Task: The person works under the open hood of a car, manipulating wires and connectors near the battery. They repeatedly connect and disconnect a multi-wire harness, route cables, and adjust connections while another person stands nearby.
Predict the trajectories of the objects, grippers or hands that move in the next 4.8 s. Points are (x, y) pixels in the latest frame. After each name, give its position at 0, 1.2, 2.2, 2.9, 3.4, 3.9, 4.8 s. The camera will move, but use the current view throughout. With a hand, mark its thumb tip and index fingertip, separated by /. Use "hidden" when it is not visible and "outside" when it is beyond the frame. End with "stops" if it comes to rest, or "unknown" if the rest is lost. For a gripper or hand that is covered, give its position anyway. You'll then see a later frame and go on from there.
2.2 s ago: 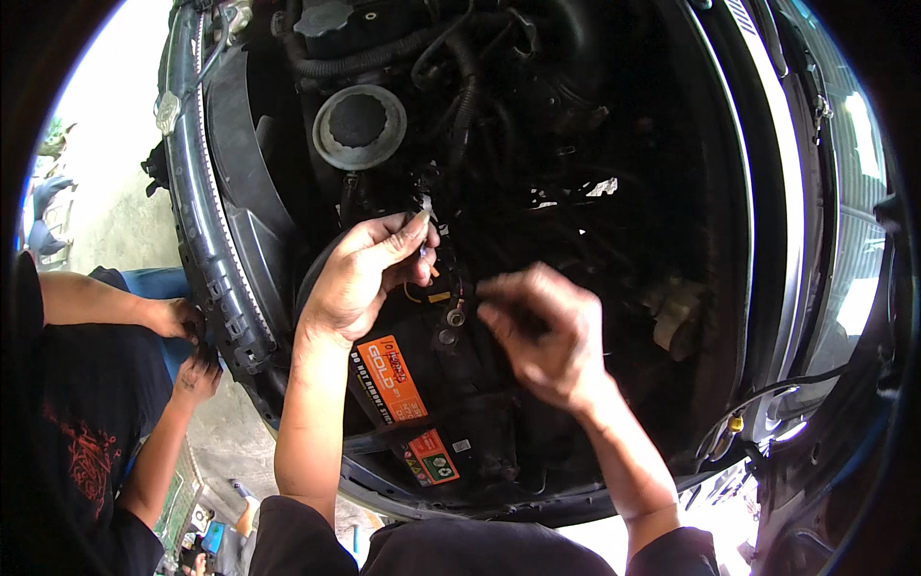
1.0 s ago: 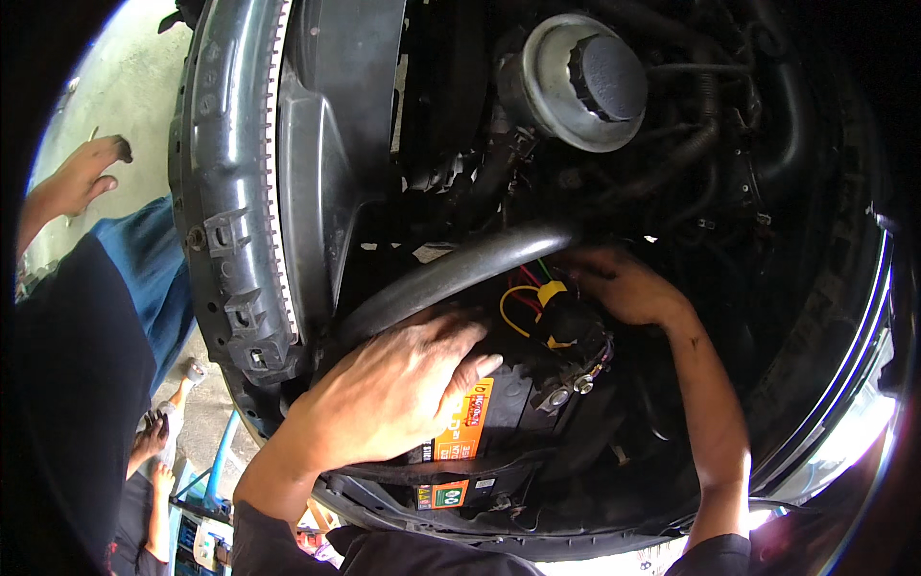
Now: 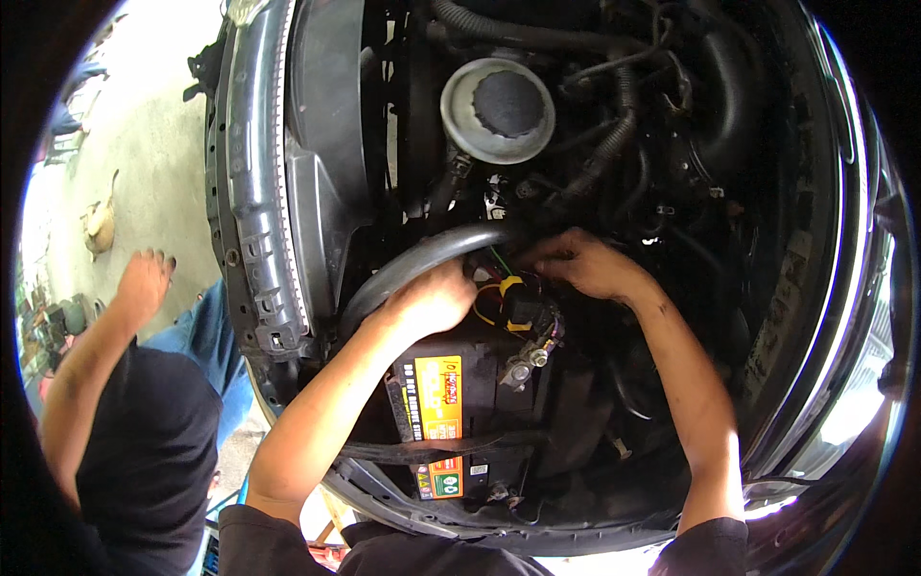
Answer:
thin purple wires with stripped copper ends: (573, 300) (592, 314) (505, 248) (553, 259) (527, 262) (510, 266) (513, 263)
black relay with yellow socket and multicolored wire harness: (515, 295) (512, 289) (512, 282) (512, 277) (506, 288) (500, 287) (511, 291)
left hand: (465, 281)/(458, 264) (473, 256)/(468, 230) (464, 284)/(470, 247) (462, 295)/(463, 239) (466, 262)/(473, 236) (478, 277)/(471, 214) (469, 244)/(480, 215)
right hand: (539, 272)/(518, 265) (526, 271)/(509, 263) (526, 290)/(531, 271) (525, 311)/(529, 271) (511, 292)/(521, 276) (504, 275)/(505, 275) (515, 288)/(509, 270)

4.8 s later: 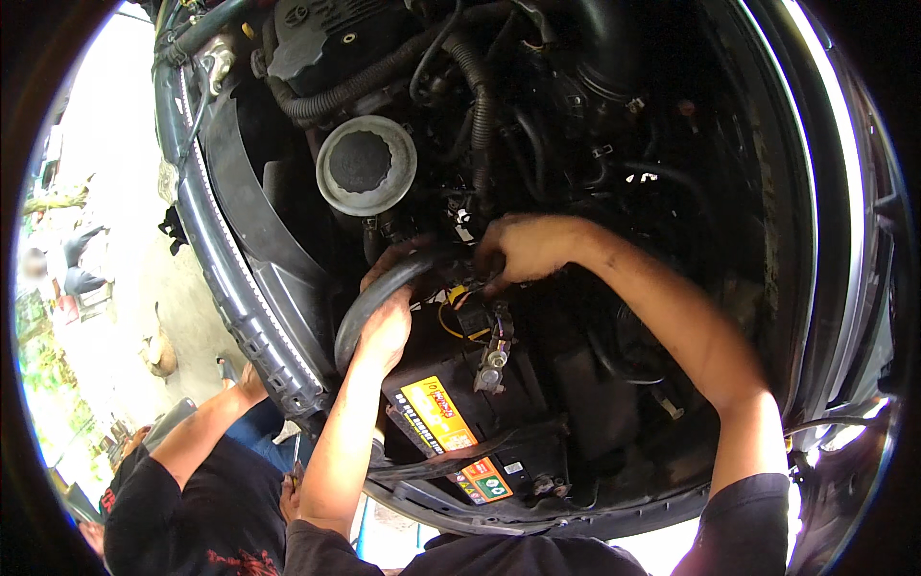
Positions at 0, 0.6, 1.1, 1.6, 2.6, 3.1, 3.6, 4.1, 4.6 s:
thin purple wires with stripped copper ends: (482, 269) (484, 232) (495, 234) (469, 261) (511, 226) (500, 214) (500, 222) (497, 228) (491, 213)
black relay with yellow socket and multicolored wire harness: (463, 304) (450, 307) (448, 306) (451, 305) hidden hidden hidden (471, 338) (471, 338)
left hand: (424, 274)/(426, 244) (415, 269)/(423, 256) (422, 271)/(421, 256) (413, 275)/(425, 249) (484, 241)/(489, 228) (485, 234)/(474, 212) (486, 237)/(480, 232) (476, 229)/(477, 222) (481, 226)/(475, 214)
right hand: (490, 293)/(485, 276) (501, 253)/(520, 261) (518, 243)/(522, 245) (470, 264)/(476, 260) (513, 234)/(515, 226) (524, 199)/(515, 215) (509, 241)/(499, 238) (498, 221)/(498, 223) (490, 209)/(497, 214)

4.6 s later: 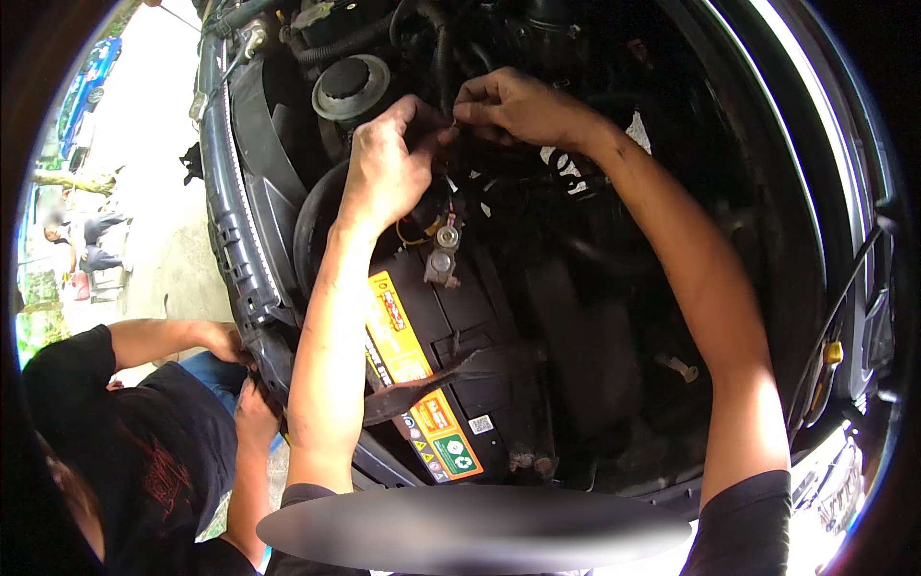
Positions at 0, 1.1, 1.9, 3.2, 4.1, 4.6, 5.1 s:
thin purple wires with stripped copper ends: (453, 125) (458, 120) (461, 116) (458, 110) (454, 118) (449, 114) (452, 106)
left hand: (444, 135)/(438, 124) (453, 129)/(443, 113) (433, 122)/(443, 102) (436, 114)/(434, 107) (427, 114)/(431, 104) (425, 114)/(430, 104) (427, 102)/(424, 98)
right hand: (451, 118)/(462, 133) (460, 110)/(470, 122) (469, 120)/(467, 110) (462, 112)/(469, 120) (459, 142)/(458, 124) (456, 118)/(459, 104) (462, 102)/(469, 98)

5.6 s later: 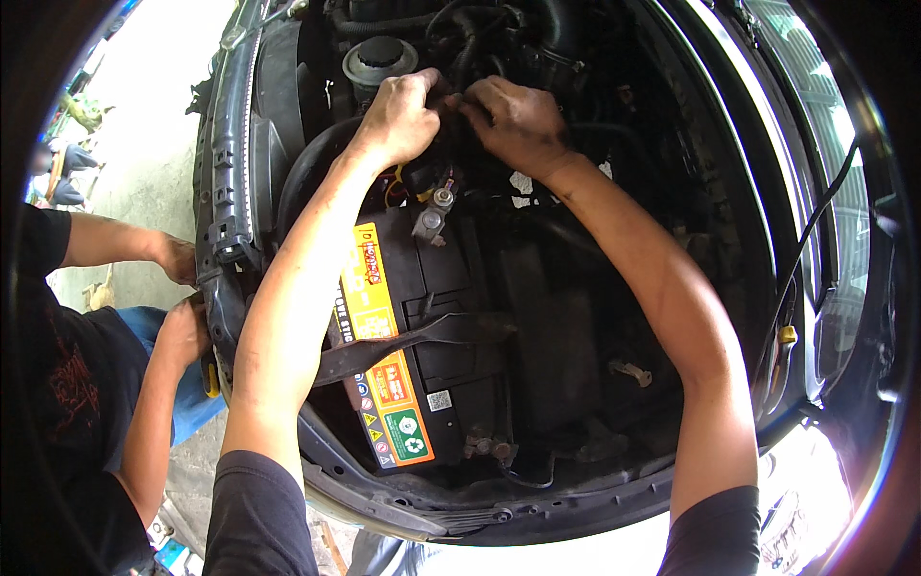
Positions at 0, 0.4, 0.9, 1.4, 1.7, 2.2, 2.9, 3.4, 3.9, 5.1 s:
thin purple wires with stripped copper ends: (459, 101) (464, 107) (466, 103) (452, 106) (448, 108) (452, 105) (462, 96) (461, 105) (463, 106) (473, 126)
left hand: (440, 100)/(439, 92) (446, 103)/(449, 92) (457, 99)/(460, 98) (446, 113)/(444, 101) (443, 119)/(439, 107) (452, 111)/(442, 82) (451, 92)/(445, 69) (464, 123)/(451, 99) (453, 107)/(449, 99) (444, 130)/(460, 95)
right hand: (465, 111)/(473, 102) (467, 114)/(467, 101) (468, 104)/(469, 93) (458, 110)/(456, 101) (456, 112)/(452, 102) (463, 107)/(464, 97) (473, 102)/(477, 91) (469, 104)/(470, 96) (470, 104)/(472, 94) (460, 300)/(440, 294)

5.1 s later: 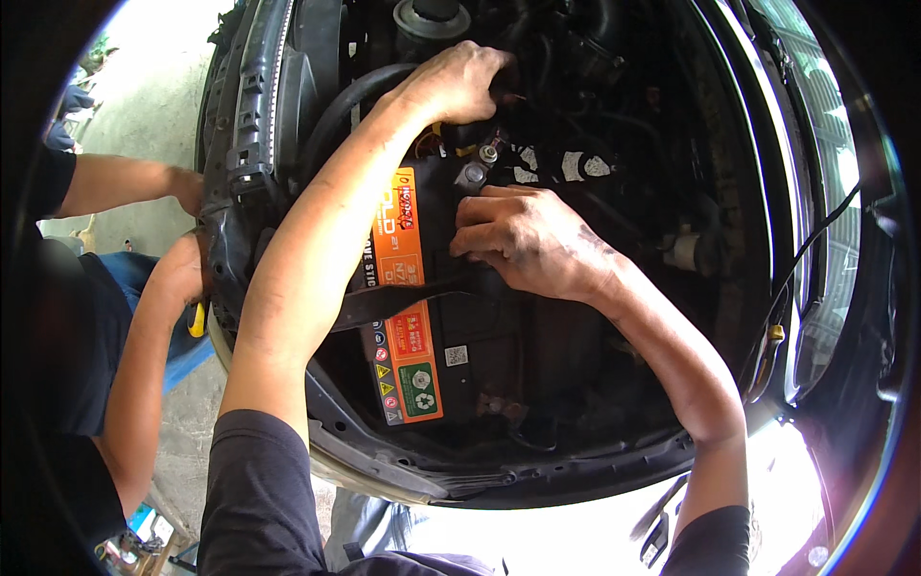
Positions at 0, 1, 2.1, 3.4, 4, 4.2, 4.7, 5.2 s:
thin purple wires with stripped copper ends: (509, 95) (520, 64) (508, 74) (508, 55) (515, 68) stops
left hand: (482, 93)/(502, 64) (513, 62)/(510, 53) (503, 77)/(499, 67) (504, 48)/(498, 40) (514, 69)/(502, 59) (515, 69)/(504, 60) (509, 73)/(502, 64) (507, 67)/(500, 58)
right hand: (486, 257)/(469, 249) (532, 69)/(529, 60) (515, 78)/(516, 67) (520, 66)/(518, 64) (522, 67)/(526, 69) (521, 68)/(524, 70) (518, 71)/(519, 71) (522, 68)/(519, 65)

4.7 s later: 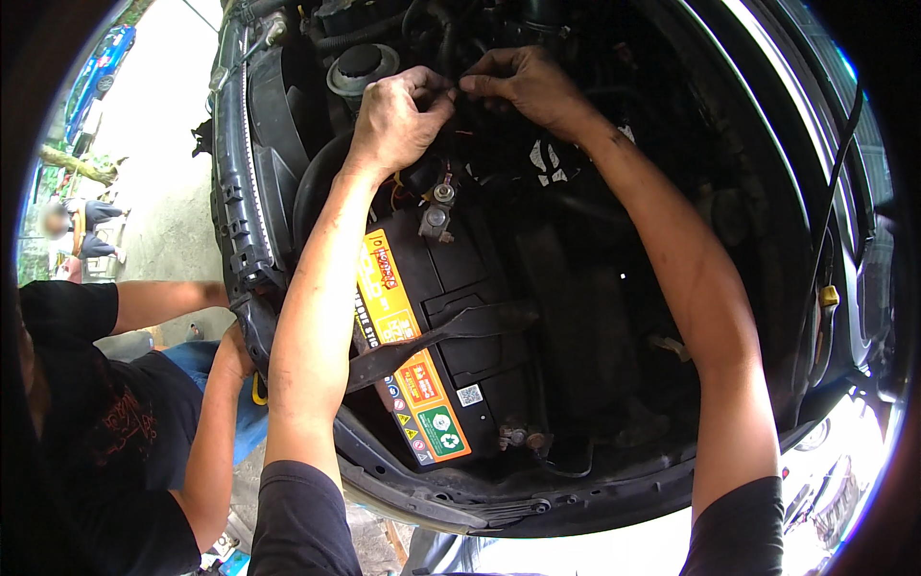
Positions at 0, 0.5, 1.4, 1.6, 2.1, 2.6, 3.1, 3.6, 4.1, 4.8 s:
thin purple wires with stripped copper ends: (455, 92) (448, 87) (455, 89) (456, 94) (457, 94) (470, 86) (460, 85) (458, 84) (462, 85) (464, 116)
left hand: (451, 97)/(443, 89) (445, 91)/(439, 84) (449, 95)/(442, 89) (450, 100)/(445, 93) (449, 97)/(440, 92) (461, 91)/(442, 80) (447, 82)/(441, 81) (448, 81)/(451, 86) (448, 88)/(434, 88) (440, 126)/(439, 106)
right hand: (461, 90)/(467, 87) (465, 84)/(464, 81) (460, 86)/(464, 83) (461, 89)/(462, 86) (463, 90)/(459, 87) (464, 85)/(464, 81) (456, 92)/(454, 89) (462, 91)/(458, 88) (478, 82)/(472, 75) (471, 114)/(465, 101)

